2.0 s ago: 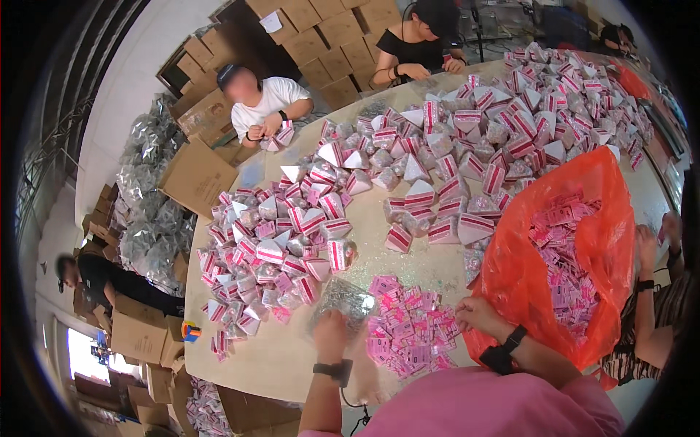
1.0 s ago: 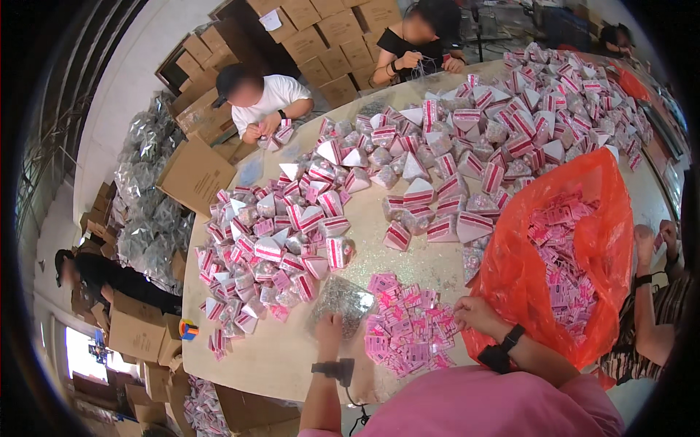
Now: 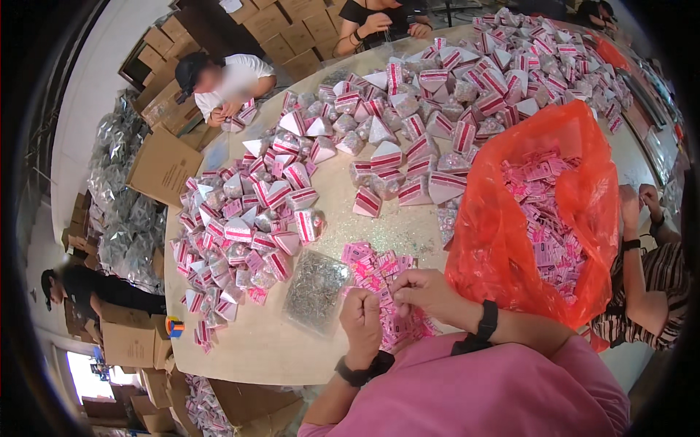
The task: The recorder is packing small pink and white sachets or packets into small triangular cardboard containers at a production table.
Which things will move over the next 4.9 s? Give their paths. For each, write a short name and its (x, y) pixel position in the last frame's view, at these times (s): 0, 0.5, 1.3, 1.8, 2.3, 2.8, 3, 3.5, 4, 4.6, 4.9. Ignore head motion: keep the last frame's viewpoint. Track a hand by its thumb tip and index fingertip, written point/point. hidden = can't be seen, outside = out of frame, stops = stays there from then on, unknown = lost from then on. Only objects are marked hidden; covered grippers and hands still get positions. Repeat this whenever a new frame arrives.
triangular pink-striped cake-shaped packet: (367, 202) (367, 202) (367, 202) (367, 202) (367, 202) (367, 202) (367, 202) (367, 202) (367, 202) (370, 208) (385, 219)
thin metal chain: (382, 293) (413, 276) (439, 275) (428, 272) (424, 278) (422, 285) (420, 286) (421, 286) (422, 277) hidden hidden
left hand: (373, 294)/(374, 302) (403, 289)/(396, 285) (425, 303)/(403, 266) (435, 311)/(419, 274) (420, 289)/(417, 288) (422, 303)/(421, 279) (416, 305)/(414, 291) (415, 294)/(413, 303) (396, 266)/(393, 271) (365, 202)/(358, 188) (379, 207)/(367, 204)
right hand: (396, 295)/(392, 295) (434, 254)/(432, 256) (441, 276)/(444, 274) (434, 266)/(434, 267) (427, 278)/(426, 280) (420, 293)/(424, 300) (421, 295)/(425, 303) (419, 298)/(414, 292) (427, 282)/(425, 285) (440, 266)/(437, 269) (440, 268)/(438, 271)

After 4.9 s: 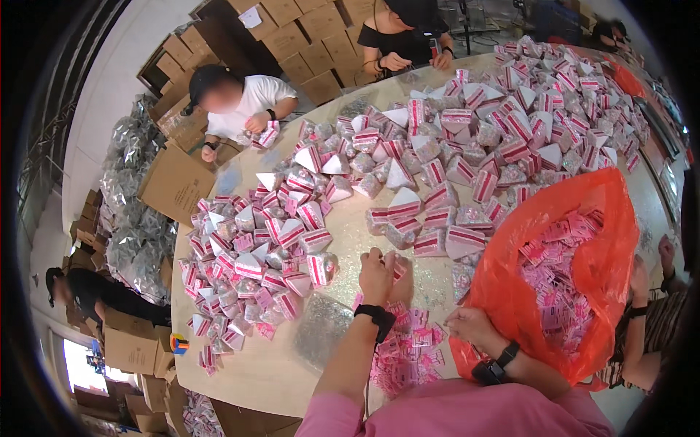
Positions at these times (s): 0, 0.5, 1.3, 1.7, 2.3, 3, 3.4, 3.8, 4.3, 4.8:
triangular pink-striped cake-shaped packet: (397, 268) (385, 288) (406, 347) (403, 351) (402, 347) (400, 347) (402, 344) (402, 343) (400, 344) (407, 346)
left hand: (392, 257)/(380, 253) (369, 282)/(371, 278) (412, 363)/(399, 328) (415, 362)/(387, 328) (405, 357)/(390, 322) (394, 347)/(382, 323) (401, 346)/(382, 326) (406, 346)/(380, 326) (409, 349)/(378, 327) (402, 347)/(388, 321)
right hand: (448, 323)/(446, 325) (447, 321)/(444, 323) (430, 357)/(423, 353) (429, 361)/(423, 354) (428, 360)/(422, 352) (429, 355)/(422, 346) (431, 350)/(425, 345) stops

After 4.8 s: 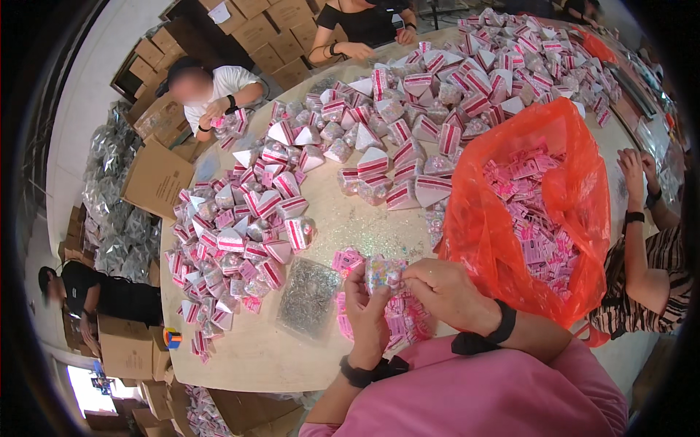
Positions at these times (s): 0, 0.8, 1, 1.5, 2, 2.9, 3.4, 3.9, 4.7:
triangular pink-striped cake-shaped packet: (384, 275) (396, 280) (397, 265) (394, 261) (392, 258) (389, 260) (389, 260) (386, 261) (389, 266)
left hand: (381, 286)/(365, 263) (384, 281)/(395, 270) (380, 280)/(392, 269) (384, 281)/(385, 264) (391, 281)/(379, 261) (396, 286)/(369, 264) (397, 283)/(367, 262) (401, 283)/(368, 265) (399, 288)/(368, 270)
right hand: (412, 280)/(407, 276) (414, 272)/(409, 265) (413, 275)/(408, 267) (412, 277)/(407, 273) (417, 277)/(411, 273) (420, 277)/(418, 278) (422, 282)/(417, 275) (419, 279)/(420, 276) (416, 281)/(419, 284)

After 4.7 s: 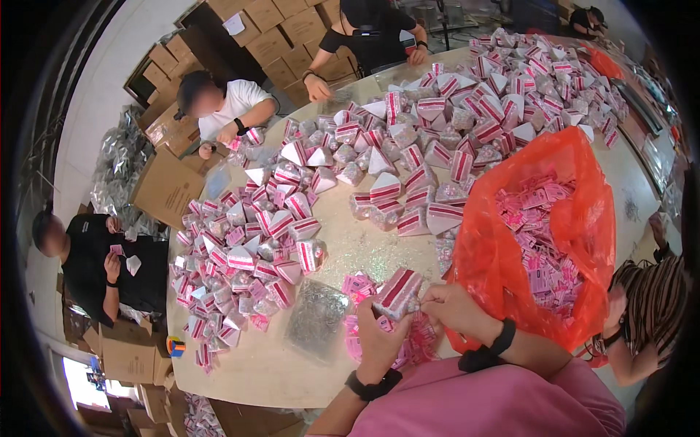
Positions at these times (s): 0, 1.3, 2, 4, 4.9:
left hand: (408, 315)/(378, 298) (409, 323)/(376, 306) (408, 321)/(375, 307) (238, 290)/(236, 280) (324, 338)/(315, 329)
right hand: (425, 310)/(427, 312) (425, 314)/(422, 309) (422, 313)/(423, 313) (421, 307)/(421, 313) outside

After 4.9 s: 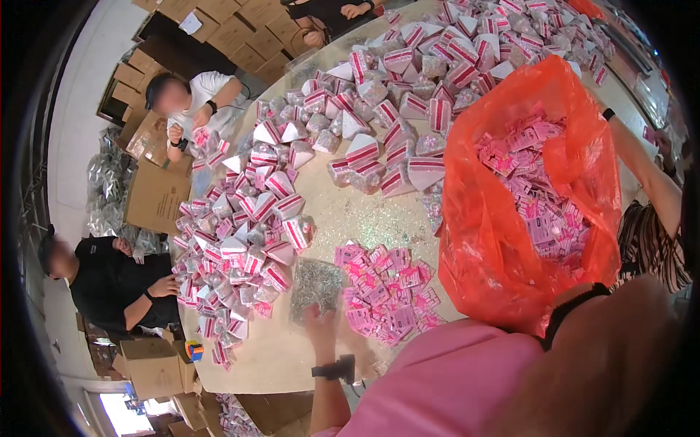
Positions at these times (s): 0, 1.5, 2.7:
left hand: (327, 312)/(317, 305) (349, 298)/(341, 300) (335, 299)/(331, 300)

